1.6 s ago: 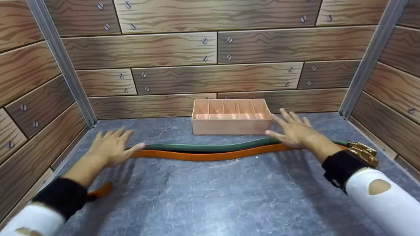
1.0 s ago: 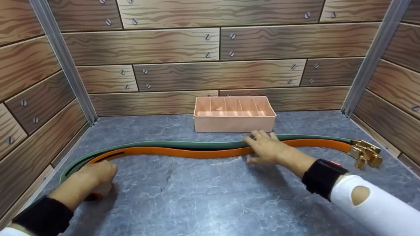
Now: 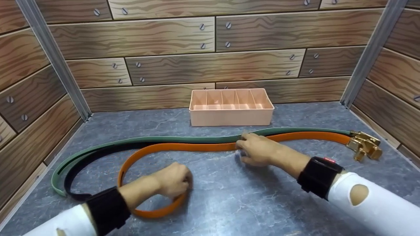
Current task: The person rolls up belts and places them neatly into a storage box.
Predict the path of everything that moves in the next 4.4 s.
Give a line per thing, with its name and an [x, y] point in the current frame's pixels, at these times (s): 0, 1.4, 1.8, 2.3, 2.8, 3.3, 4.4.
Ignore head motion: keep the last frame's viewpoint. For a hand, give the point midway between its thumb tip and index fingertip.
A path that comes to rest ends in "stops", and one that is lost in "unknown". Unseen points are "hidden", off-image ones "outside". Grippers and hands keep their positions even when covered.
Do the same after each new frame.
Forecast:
left hand: [193, 188] [219, 194] [215, 223] [224, 216] [229, 210] [234, 208] [228, 208]
right hand: [244, 157] [231, 207] [229, 206] [227, 196] [224, 190] [225, 190] [220, 192]

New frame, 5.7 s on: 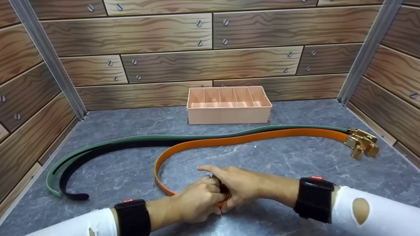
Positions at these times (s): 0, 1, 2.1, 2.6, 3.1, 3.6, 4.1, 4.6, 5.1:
left hand: [229, 208] [222, 204] [222, 206] [219, 203] [219, 204] [221, 209] [215, 208] stops
right hand: [214, 190] [219, 193] [224, 206] [223, 205] [225, 206] [226, 209] [227, 211] [229, 213] [224, 214]

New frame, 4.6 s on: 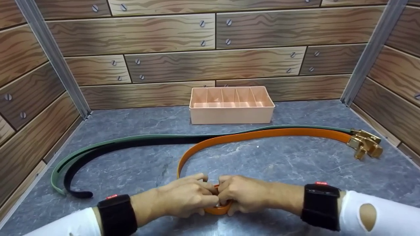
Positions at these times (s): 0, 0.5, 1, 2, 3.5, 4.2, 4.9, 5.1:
left hand: [217, 211] [219, 210] [218, 210] [219, 209] [219, 204] [212, 196] [212, 200] [218, 201]
right hand: [231, 212] [226, 214] [229, 215] [220, 192] [220, 194] [217, 190] [221, 198] [221, 203]

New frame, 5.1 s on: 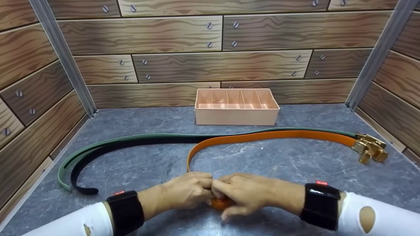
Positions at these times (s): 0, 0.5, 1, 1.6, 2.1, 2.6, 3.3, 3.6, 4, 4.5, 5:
orange belt with gold buckle: [206, 143] [207, 145] [208, 150] [210, 155] [211, 154] [211, 158] [213, 156] [216, 162] stops

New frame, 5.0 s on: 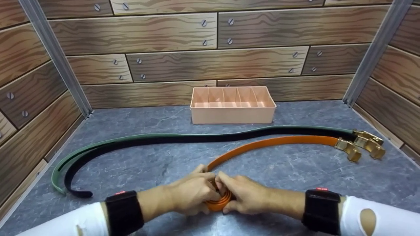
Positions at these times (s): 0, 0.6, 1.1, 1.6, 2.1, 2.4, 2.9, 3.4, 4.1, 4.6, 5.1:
orange belt with gold buckle: [212, 165] [212, 167] [222, 208] [225, 207] [224, 207] [222, 210] [223, 214] [227, 213] [224, 215] [227, 211] [226, 210]
left hand: [217, 208] [218, 203] [220, 211] [227, 211] [227, 209] [225, 214] [226, 217] [225, 223] [221, 223] [223, 220] [220, 218]
right hand: [226, 200] [226, 199] [227, 203] [229, 203] [228, 203] [226, 204] [226, 206] [227, 210] stops

